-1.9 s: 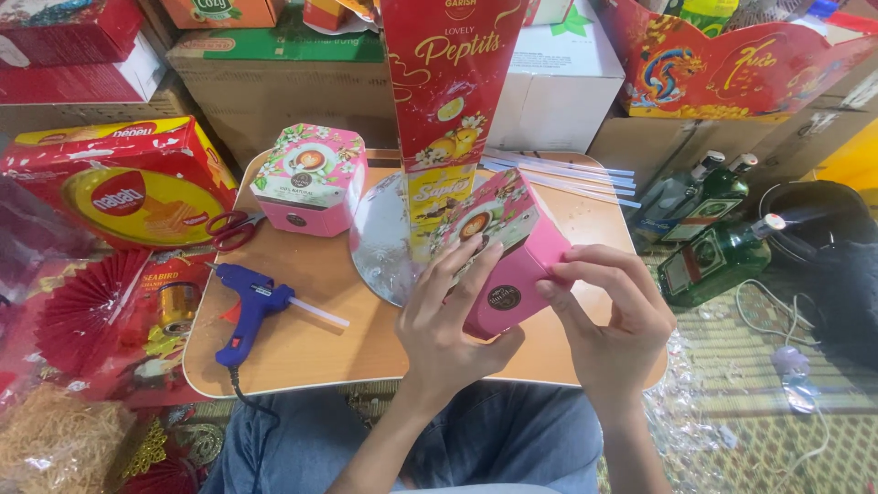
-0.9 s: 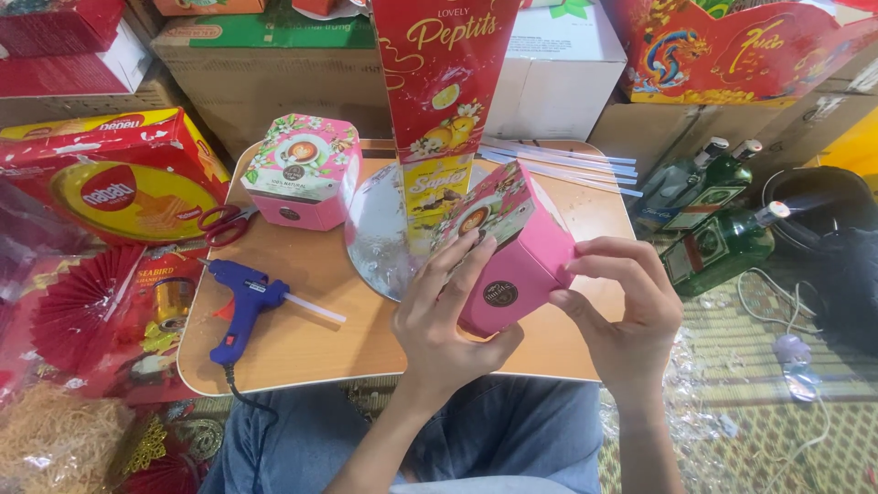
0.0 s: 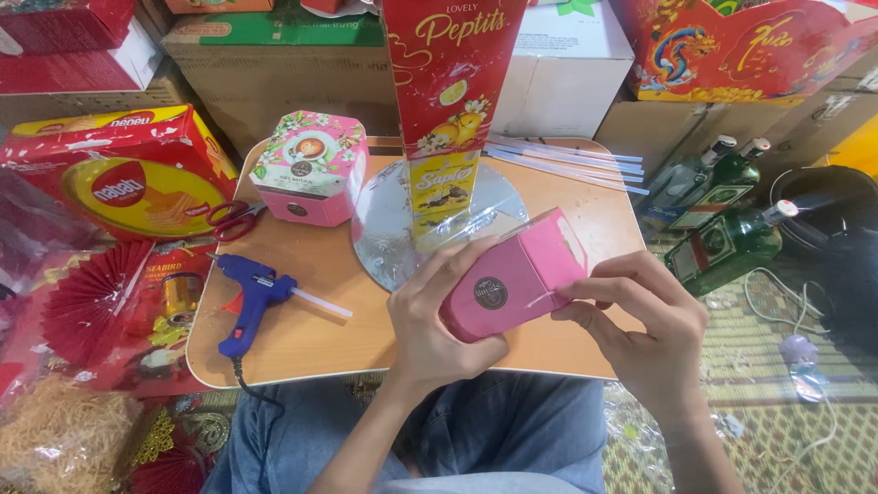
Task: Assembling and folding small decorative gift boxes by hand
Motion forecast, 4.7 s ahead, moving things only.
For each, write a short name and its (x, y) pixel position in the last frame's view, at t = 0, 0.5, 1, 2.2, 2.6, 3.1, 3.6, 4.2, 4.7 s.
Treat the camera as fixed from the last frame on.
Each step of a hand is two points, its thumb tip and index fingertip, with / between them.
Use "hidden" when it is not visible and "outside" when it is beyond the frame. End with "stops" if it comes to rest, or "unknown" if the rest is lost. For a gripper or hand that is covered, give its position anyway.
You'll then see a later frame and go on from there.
pink floral octagonal gift box: (513, 279) (506, 288) (510, 285) (509, 274) (510, 272) (505, 270) (506, 274) (516, 292) (497, 269)
left hand: (499, 332)/(499, 242) (492, 338)/(503, 251) (491, 336)/(504, 245) (499, 338)/(495, 250) (499, 332)/(493, 243) (496, 334)/(499, 253) (499, 338)/(506, 257) (496, 348)/(498, 259) (478, 325)/(460, 240)
right hand: (559, 308)/(566, 289) (553, 330)/(559, 304) (575, 318)/(591, 308) (593, 311)/(602, 306) (580, 327)/(601, 286) (583, 309)/(580, 287) (584, 301)/(593, 288) (605, 311)/(596, 319) (763, 324)/(771, 309)

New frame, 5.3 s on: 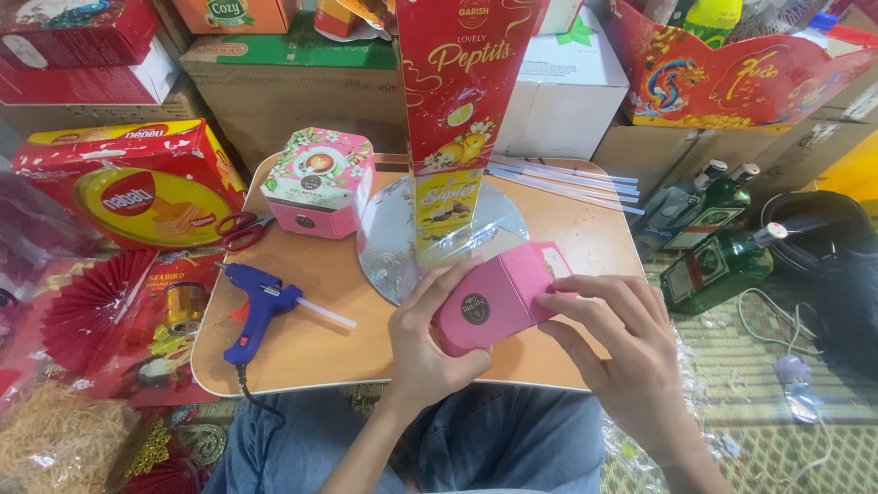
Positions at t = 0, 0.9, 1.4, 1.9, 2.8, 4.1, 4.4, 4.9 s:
pink floral octagonal gift box: (502, 296) (505, 303) (492, 295) (487, 268) (515, 272) (464, 293) (463, 288) (495, 301)
left hand: (486, 348)/(480, 258) (482, 345)/(490, 259) (457, 346)/(447, 254) (499, 343)/(519, 317) (465, 334)/(446, 263) (475, 328)/(465, 267) (466, 320)/(463, 283) (451, 326)/(446, 298)
right hand: (541, 331)/(543, 303) (536, 322)/(550, 306) (595, 313)/(605, 314) (591, 306)/(579, 344) (564, 317)/(556, 278) (486, 350)/(514, 277) (480, 346)/(516, 273) (488, 339)/(516, 269)

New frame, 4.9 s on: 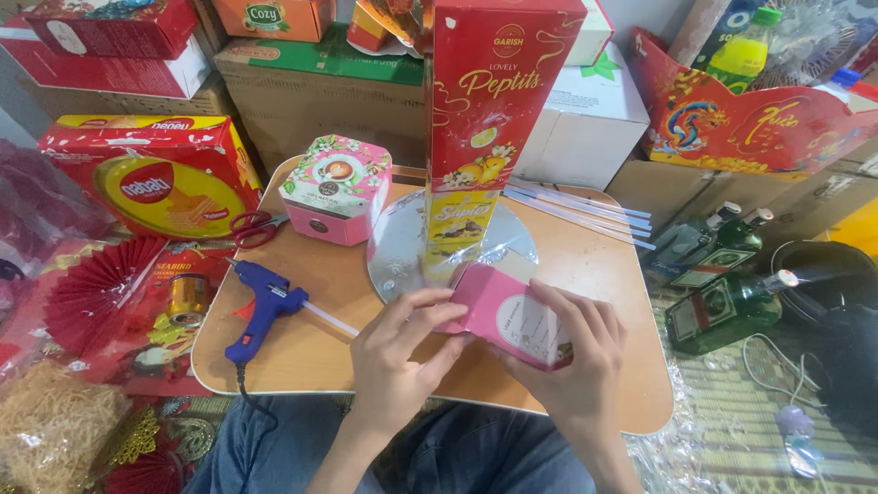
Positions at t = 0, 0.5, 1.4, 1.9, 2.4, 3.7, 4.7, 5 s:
pink floral octagonal gift box: (510, 317) (513, 316) (518, 319) (523, 316) (526, 319) stops
left hand: (465, 338)/(462, 310) (469, 331)/(469, 306) (457, 326)/(466, 318) (474, 319)/(469, 315) (475, 321)/(485, 316) (480, 332)/(488, 323) (499, 328)/(493, 310) (498, 337)/(490, 322)
right hand: (499, 355)/(534, 287) (509, 357)/(543, 282) (506, 356)/(542, 287) (516, 350)/(555, 284) (517, 355)/(556, 286) stops

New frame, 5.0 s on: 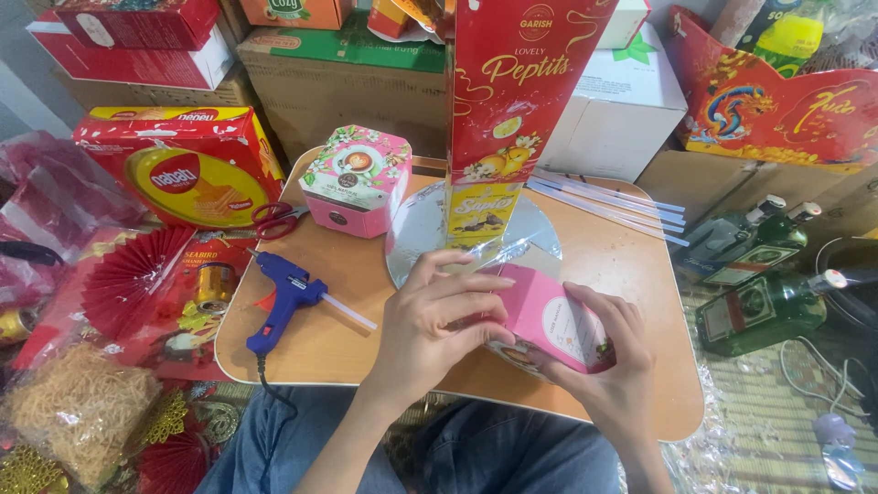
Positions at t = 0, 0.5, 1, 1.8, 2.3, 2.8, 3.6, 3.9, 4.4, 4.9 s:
pink floral octagonal gift box: (546, 321) (547, 323) (564, 317) (563, 314) (562, 294) (585, 335) (576, 354) (575, 353) (598, 346) (597, 356)
left hand: (512, 337)/(505, 321) (522, 330)/(506, 311) (517, 328)/(502, 323) (530, 368)/(503, 257) (528, 346)/(502, 255) (532, 347)/(532, 328) (519, 344)/(508, 336) (519, 347)/(509, 342) (524, 349)/(520, 339) (526, 357)/(522, 357)
right hand: (531, 359)/(570, 289) (538, 360)/(574, 289) (563, 347)/(610, 287) (638, 335)/(631, 282) (616, 328)/(627, 237) (706, 295)/(619, 255) (663, 276)/(626, 257) (664, 273)/(622, 264) (683, 300)/(646, 261) (701, 278)/(635, 275)

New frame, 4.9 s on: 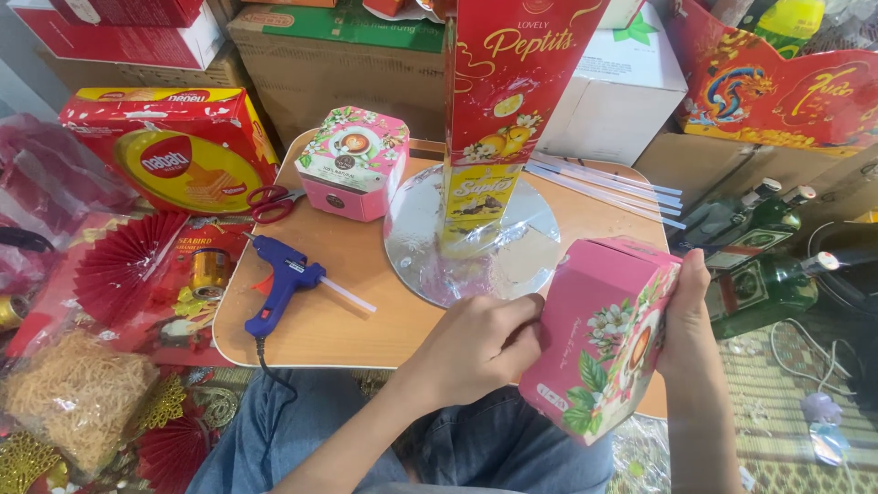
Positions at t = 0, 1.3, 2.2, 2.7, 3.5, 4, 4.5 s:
pink floral octagonal gift box: (599, 336) (600, 283) (542, 255) (551, 258) (575, 245) (573, 246) (566, 246)
left hand: (531, 337)/(527, 337) (541, 345)/(536, 258) (545, 325)/(522, 258) (539, 328)/(531, 279) (566, 309)/(561, 264) (566, 307)/(557, 260) (570, 304)/(554, 253)
right hand: (703, 258)/(635, 257) (686, 257)/(621, 241) (538, 307)/(553, 275) (546, 317)/(549, 298) (560, 288)/(581, 281) (557, 286)/(575, 276) (577, 288)/(583, 271)

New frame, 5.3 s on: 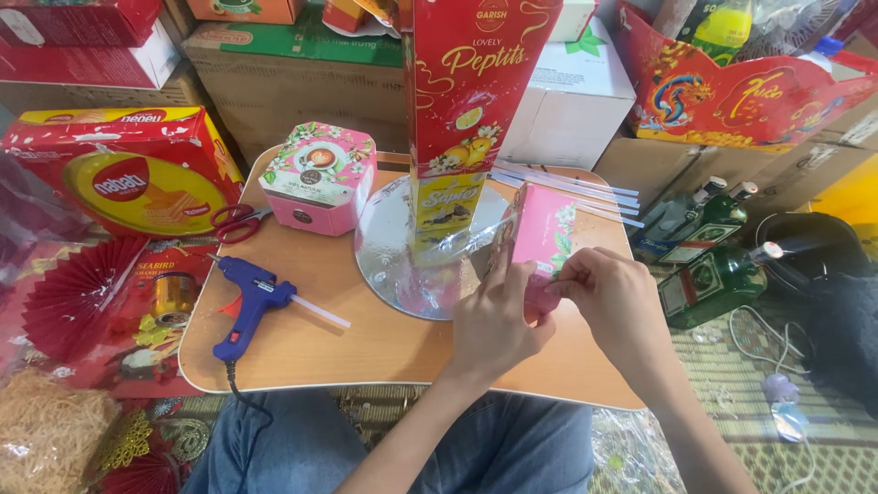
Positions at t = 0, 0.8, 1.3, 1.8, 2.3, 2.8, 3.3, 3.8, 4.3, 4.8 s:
left hand: (538, 310)/(530, 268) (547, 312)/(536, 273) (567, 285)/(542, 266) (580, 286)/(563, 272) (614, 278)/(575, 267) (599, 267)/(576, 281) (609, 270)/(568, 273) (587, 253)/(561, 278) (610, 269)/(577, 269) (595, 265)/(569, 273)
right hand: (551, 288)/(567, 287) (557, 285)/(568, 285) (601, 264)/(590, 251) (548, 195)/(553, 175) (550, 202)/(549, 182) (552, 203)/(548, 186) (557, 202)/(558, 187) stops

